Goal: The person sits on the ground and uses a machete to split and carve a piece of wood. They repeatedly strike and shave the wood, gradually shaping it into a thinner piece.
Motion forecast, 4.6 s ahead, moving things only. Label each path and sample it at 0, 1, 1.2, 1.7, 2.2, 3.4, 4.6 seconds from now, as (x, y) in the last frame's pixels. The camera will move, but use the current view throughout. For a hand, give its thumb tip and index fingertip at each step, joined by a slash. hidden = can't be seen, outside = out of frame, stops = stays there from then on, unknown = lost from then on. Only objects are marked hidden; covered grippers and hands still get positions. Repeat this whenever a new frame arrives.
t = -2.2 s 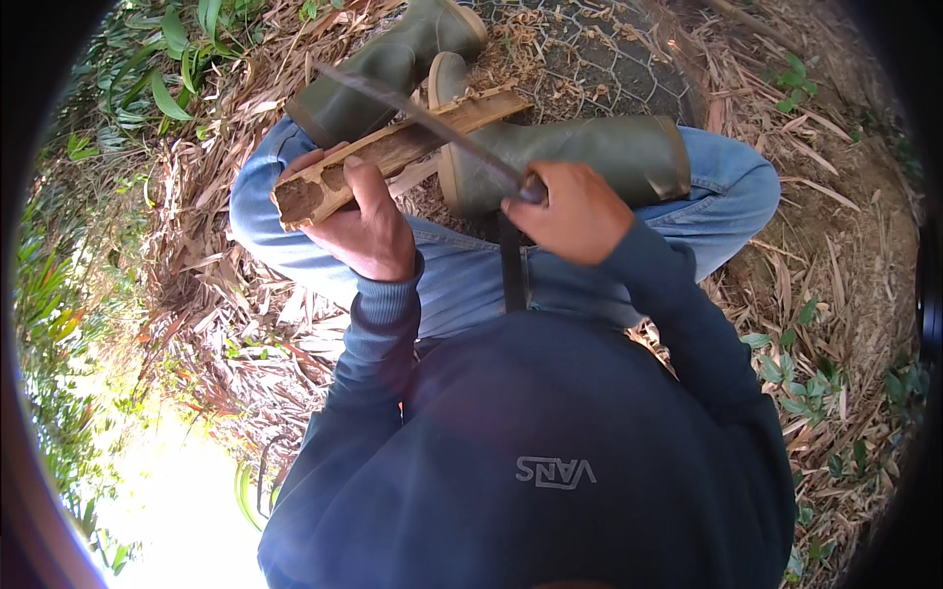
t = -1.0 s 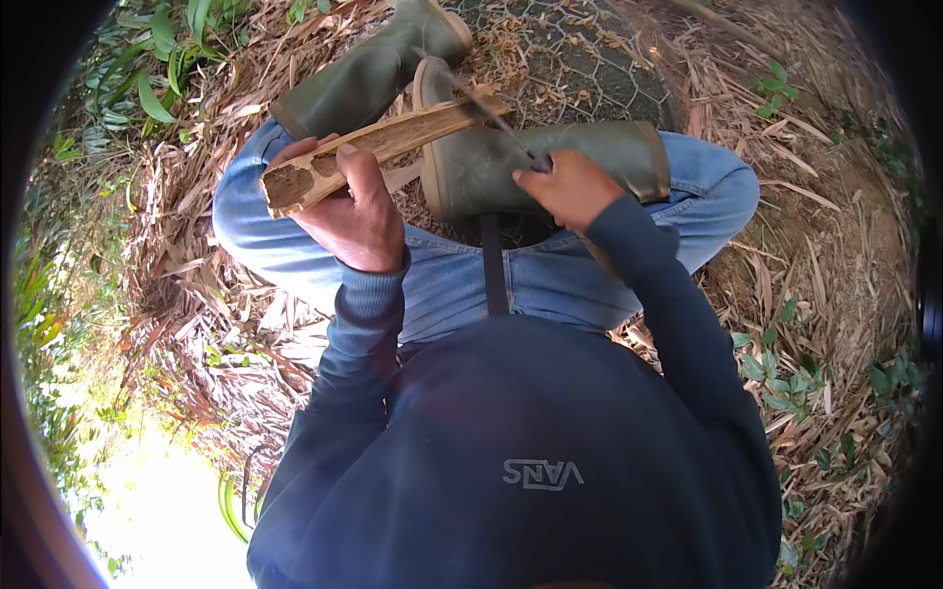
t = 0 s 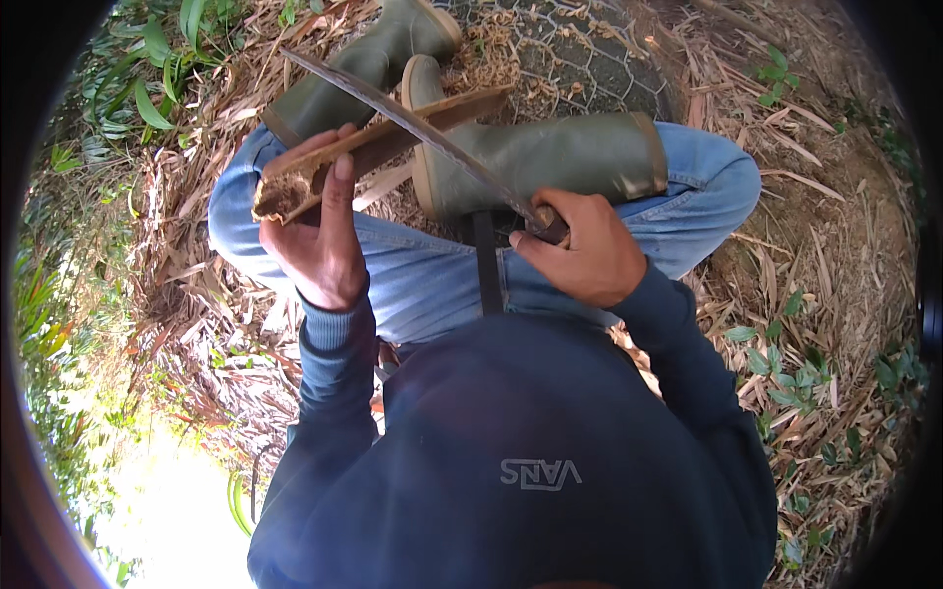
machete: (421, 131) (491, 102) (467, 111) (458, 110) (490, 106) (414, 131) (474, 126)
left hand: (345, 158)/(326, 133) (332, 163)/(318, 140) (330, 164)/(313, 142) (326, 163)/(309, 143) (327, 160)/(310, 138) (330, 153)/(307, 134) (326, 162)/(299, 150)
right hand: (522, 228)/(543, 214) (531, 185)/(555, 184) (530, 199)/(552, 198) (524, 204)/(551, 197) (531, 184)/(559, 183) (479, 227)/(511, 214) (511, 203)/(537, 202)

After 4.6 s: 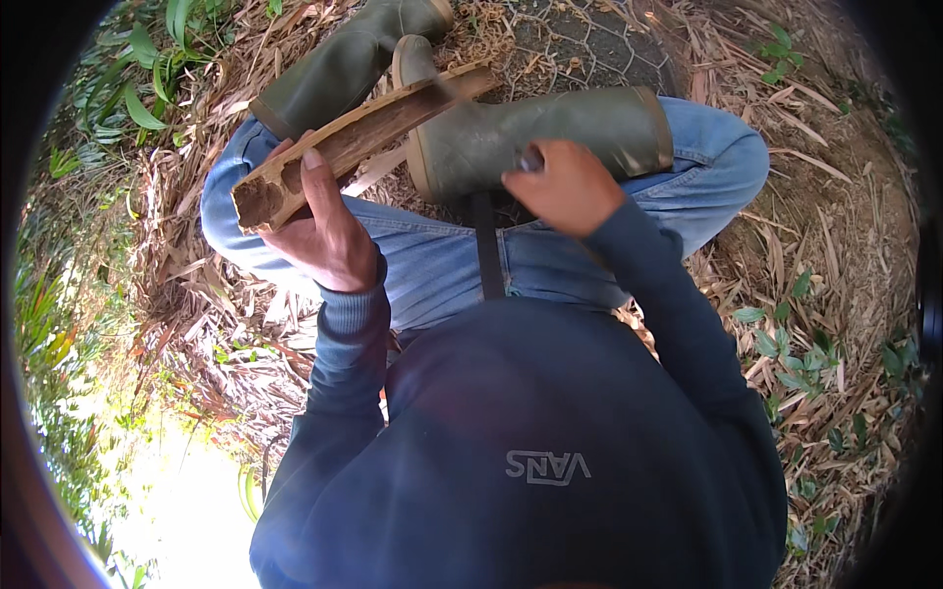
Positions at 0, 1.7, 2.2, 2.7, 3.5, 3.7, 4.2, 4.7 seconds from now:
split bamboo piece: (362, 134) (353, 120) (330, 121) (359, 146) (348, 146) (353, 142) stops
machete: (469, 103) (486, 75) (474, 89) (425, 116) (472, 83) (460, 99) (464, 91) (492, 80)
left hand: (311, 149)/(284, 138) (311, 137)/(289, 127) (293, 128)/(267, 114) (316, 173)/(297, 150) (302, 170)/(285, 150) (301, 169)/(284, 149) (297, 160)/(274, 144) (292, 159)/(262, 148)
right hand: (510, 182)/(537, 180) (511, 152)/(551, 173) (519, 187)/(549, 200) (521, 206)/(537, 192) (534, 168)/(554, 167) (536, 177)/(556, 175) (523, 172)/(554, 176) (519, 153)/(552, 163)

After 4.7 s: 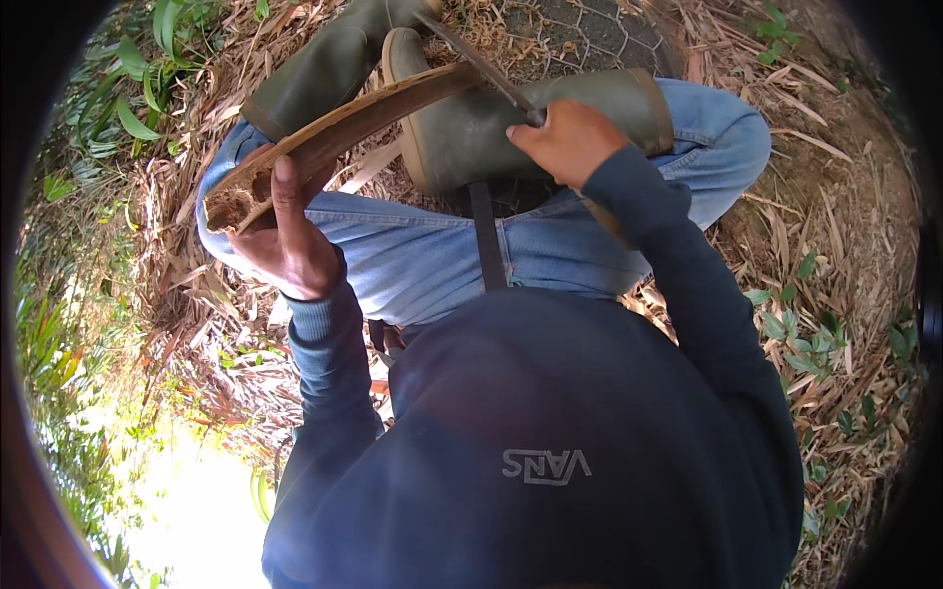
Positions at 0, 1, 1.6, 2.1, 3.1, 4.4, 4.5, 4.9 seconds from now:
split bamboo piece: (342, 128) (339, 130) (339, 122) (340, 120) (330, 146) (342, 149) stops
machete: (483, 65) (466, 76) (460, 81) (423, 87) (370, 139) (436, 99) stops
left hand: (281, 157)/(250, 148) (283, 154)/(244, 154) (293, 139)/(242, 134) (284, 135)/(258, 124) (278, 188)/(250, 151) (296, 200)/(247, 181) (294, 195)/(244, 175) (297, 189)/(249, 174)
right hand: (515, 138)/(550, 147) (492, 149)/(537, 168) (491, 160)/(532, 178) (473, 167)/(511, 168) (464, 225)/(507, 206) (521, 170)/(545, 164) (519, 159)/(542, 157) (527, 167)/(552, 168)

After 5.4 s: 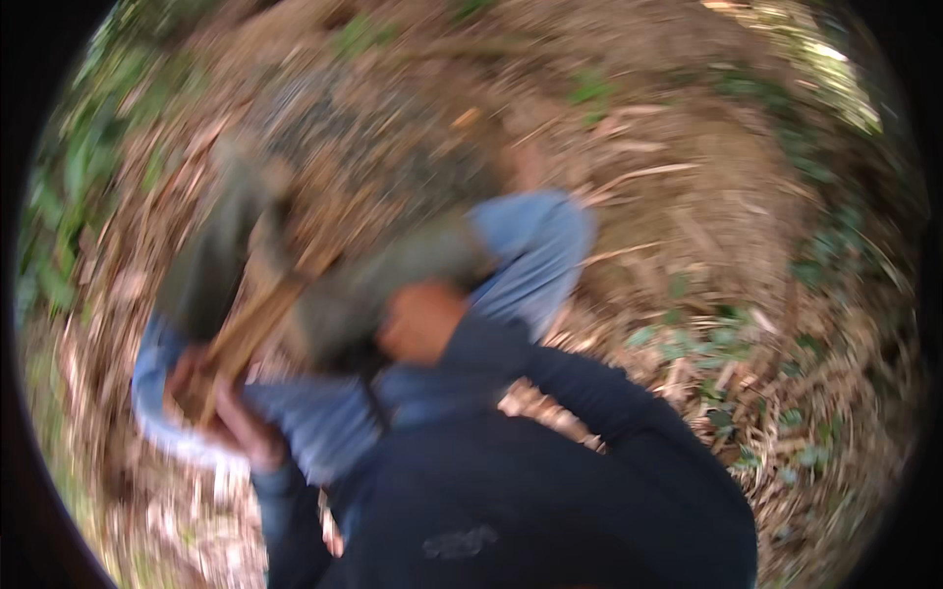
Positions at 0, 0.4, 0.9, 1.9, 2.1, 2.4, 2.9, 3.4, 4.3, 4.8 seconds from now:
split bamboo piece: (248, 331) (257, 305) (262, 305) (254, 303) (246, 304) (216, 315) (176, 320) (213, 282) (156, 119) (203, 57)
machete: (327, 292) (333, 271) (321, 270) (329, 259) (329, 256) (359, 251) (342, 264) (353, 201) (344, 145) (406, 189)
left hand: (215, 380)/(186, 362) (216, 344)/(189, 323) (215, 342)/(191, 321) (217, 319)/(192, 298) (215, 319)/(191, 301) (167, 345)/(152, 303) (96, 363)/(88, 284) (114, 236)/(128, 179) (173, 215)/(187, 208) (173, 126)/(182, 135)
right hand: (392, 338)/(409, 330) (382, 316)/(401, 314) (374, 319)/(391, 315) (365, 307)/(385, 301) (370, 300)/(391, 302) (370, 299)/(398, 301) (332, 291)/(345, 249) (348, 229)/(371, 203) (384, 266)/(380, 261) (415, 266)/(421, 242)

